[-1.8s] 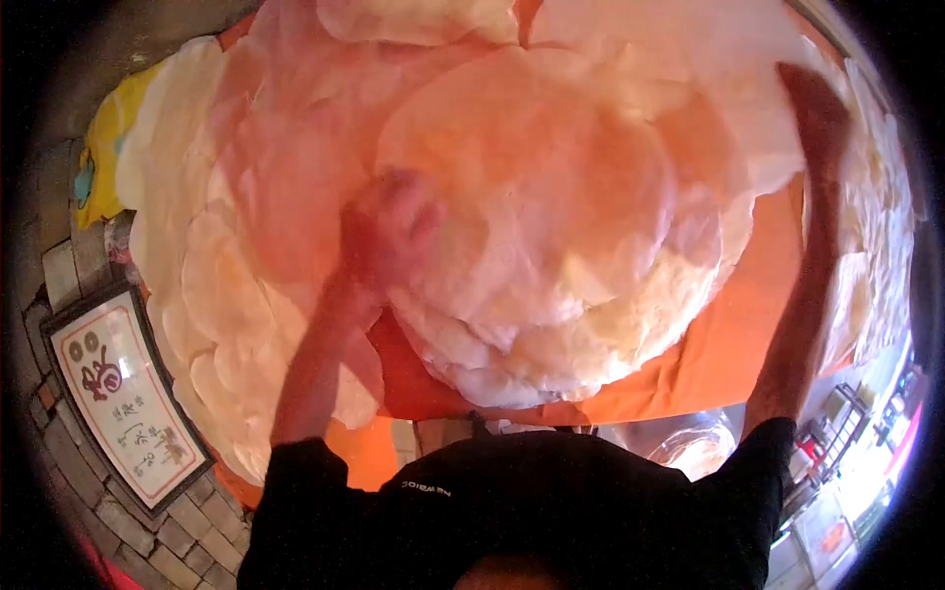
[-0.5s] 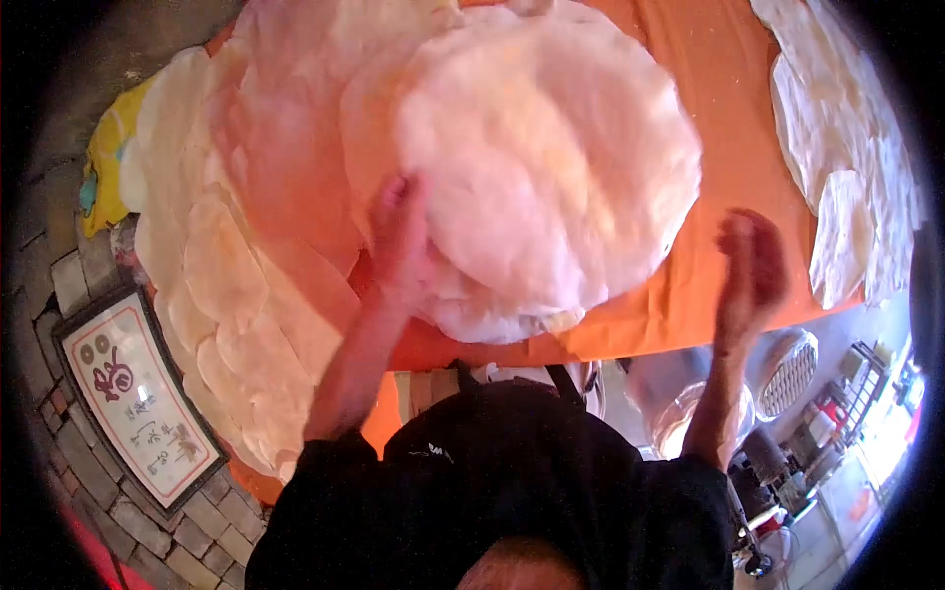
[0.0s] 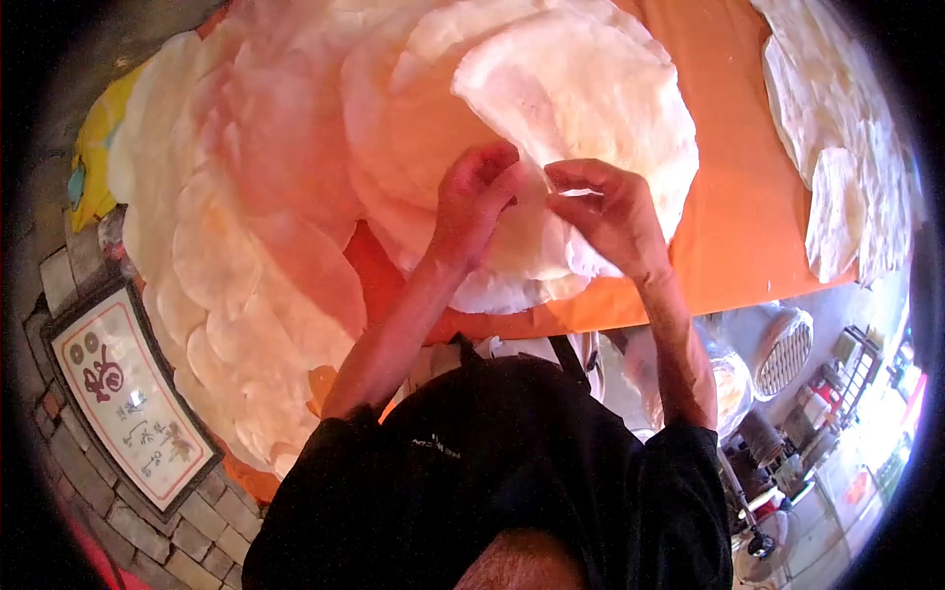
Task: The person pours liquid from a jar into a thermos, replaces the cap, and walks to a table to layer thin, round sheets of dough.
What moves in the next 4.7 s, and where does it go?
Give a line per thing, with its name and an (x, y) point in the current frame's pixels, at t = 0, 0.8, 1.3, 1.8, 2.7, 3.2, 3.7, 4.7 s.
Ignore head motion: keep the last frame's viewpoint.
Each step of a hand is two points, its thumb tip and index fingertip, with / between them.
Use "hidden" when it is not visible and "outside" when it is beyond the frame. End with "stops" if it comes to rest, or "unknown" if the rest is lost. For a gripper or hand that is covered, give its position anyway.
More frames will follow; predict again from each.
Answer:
thin round dough sheet: (576, 111) (789, 114) (570, 84) (570, 84) (570, 84) hidden hidden hidden
thin round dough sheet: hidden hidden hidden (297, 299) (303, 72) hidden hidden hidden
thin round dough sheet: hidden hidden hidden hidden (239, 241) (337, 200) (524, 77) (367, 177)
thin round dough sheet: hidden hidden hidden hidden hidden hidden (278, 188) (330, 73)
left hand: (514, 169)/(511, 153) (370, 203)/(367, 193) (459, 230)/(432, 185) (299, 305)/(282, 292) (249, 300)/(243, 288) (354, 327)/(338, 304) (315, 253)/(309, 246) (296, 224)/(282, 209)

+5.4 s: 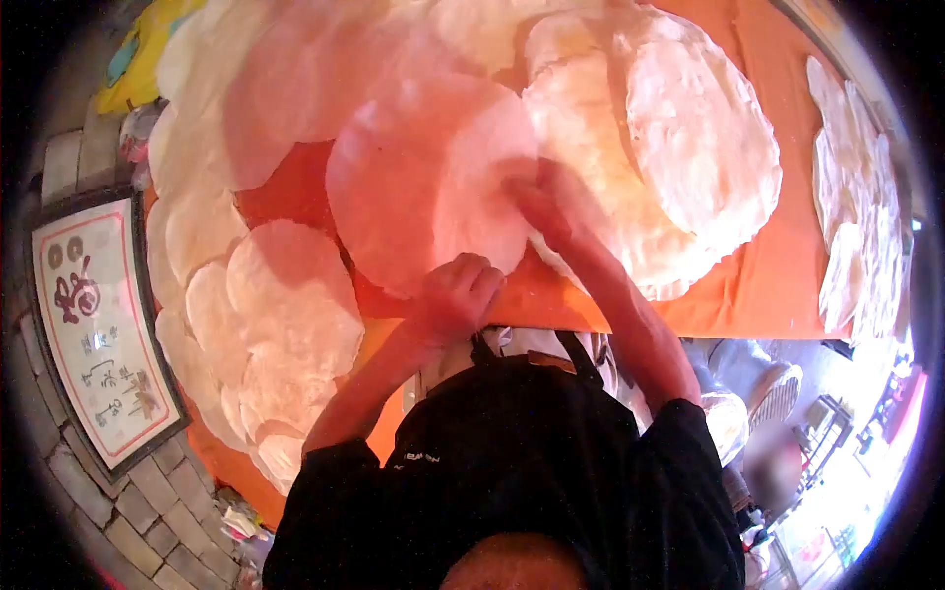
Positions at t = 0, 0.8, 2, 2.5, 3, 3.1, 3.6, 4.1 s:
thin round dough sheet: (431, 180) (691, 125) hidden hidden hidden hidden hidden hidden
thin round dough sheet: hidden (467, 84) (638, 86) (638, 86) (638, 86) (638, 86) (638, 86) hidden
thin round dough sheet: hidden hidden (337, 48) (318, 52) (539, 179) (614, 183) (784, 145) (746, 218)
thin round dough sheet: hidden hidden hidden hidden (412, 139) (393, 139) (391, 93) (604, 105)
left hand: (496, 281)/(493, 280) (446, 124)/(448, 130) (390, 88)/(382, 67) (328, 81)/(337, 64) (356, 167)/(357, 169) (303, 166)/(309, 149) outside (493, 87)/(498, 79)
right hand: (507, 180)/(500, 174) (584, 222)/(588, 182) (745, 212)/(763, 202) (523, 143)/(519, 137) (584, 166)/(560, 157) (735, 133)/(717, 116) (768, 190)/(768, 162) (642, 288)/(656, 259)

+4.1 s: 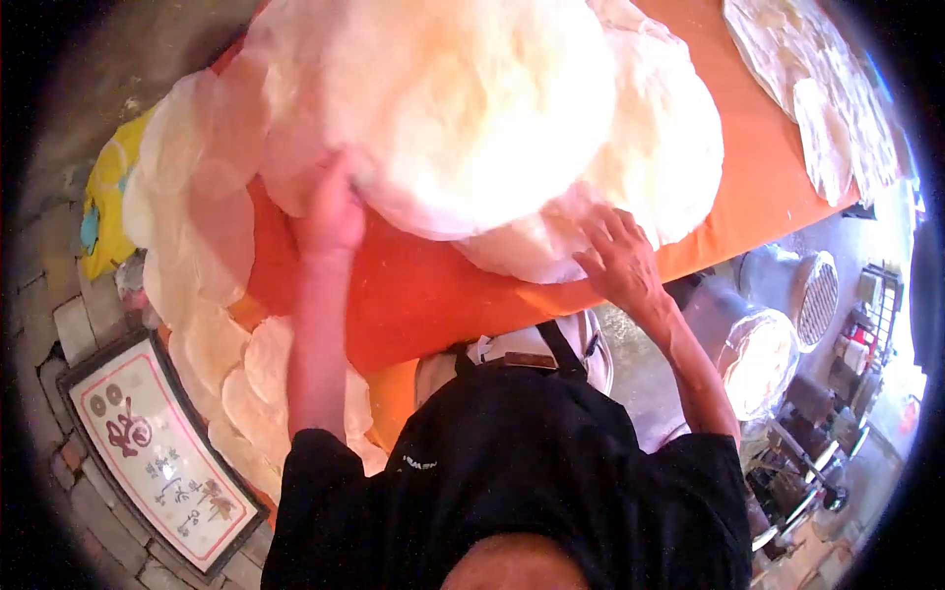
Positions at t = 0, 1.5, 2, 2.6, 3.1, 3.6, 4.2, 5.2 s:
thin round dough sheet: (465, 103) (467, 129) (467, 129) (467, 129) (467, 129) (467, 129) hidden hidden
thin round dough sheet: hidden (332, 61) (244, 68) (353, 160) (530, 13) (537, 24) (537, 24) hidden
thin round dough sheet: hidden hidden hidden hidden (315, 37) (367, 42) (381, 129) (536, 160)
left hand: (348, 152)/(349, 143) (364, 104)/(355, 85) (269, 73)/(263, 80) (396, 216)/(404, 202) (332, 118)/(330, 109) (314, 71)/(311, 60) (420, 245)/(419, 217) (258, 221)/(273, 210)
right hand: (585, 256)/(583, 221) (544, 157)/(547, 111) (459, 129)/(462, 130) (403, 164)/(425, 133) outside (536, 128)/(534, 85) (461, 100)/(450, 123) (614, 38)/(597, 36)

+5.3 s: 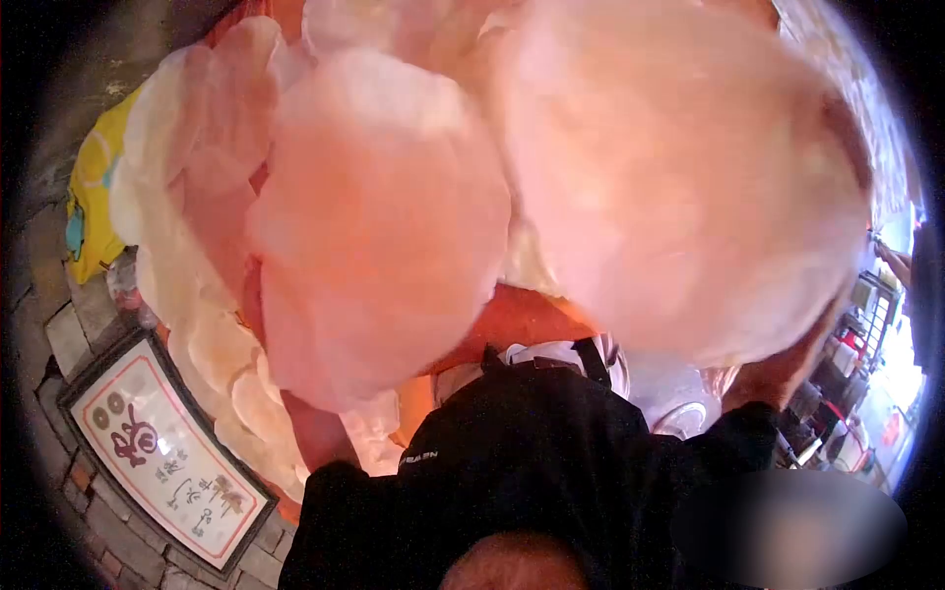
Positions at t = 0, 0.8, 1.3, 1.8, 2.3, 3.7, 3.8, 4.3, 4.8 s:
thin round dough sheet: (679, 177) (706, 140) (706, 140) hidden hidden hidden hidden hidden hidden
thin round dough sheet: (376, 229) (437, 157) (555, 142) (555, 142) (555, 142) (555, 142) (555, 142) (555, 142) hidden
thin round dough sheet: (333, 146) (333, 146) (333, 146) (305, 140) (265, 149) (323, 227) (306, 244) (215, 298) (633, 127)
thin round dough sheet: hidden hidden (386, 26) (394, 10) outside (239, 143) (371, 98) (580, 62) hidden
left hand: (253, 273)/(266, 260) (222, 134)/(246, 95) (305, 191)/(284, 189) (281, 180)/(273, 169) (244, 194)/(241, 178) (309, 311)/(315, 296) (286, 331)/(291, 310) (147, 264)/(147, 217) (617, 269)/(619, 238)
right hand: (807, 123)/(791, 106) (593, 256)/(601, 222) (599, 232)/(620, 239) (366, 74)/(371, 61) (385, 26)/(389, 19) (288, 203)/(291, 188) (422, 4)/(422, 16) (722, 122)/(721, 118) (685, 193)/(707, 147)

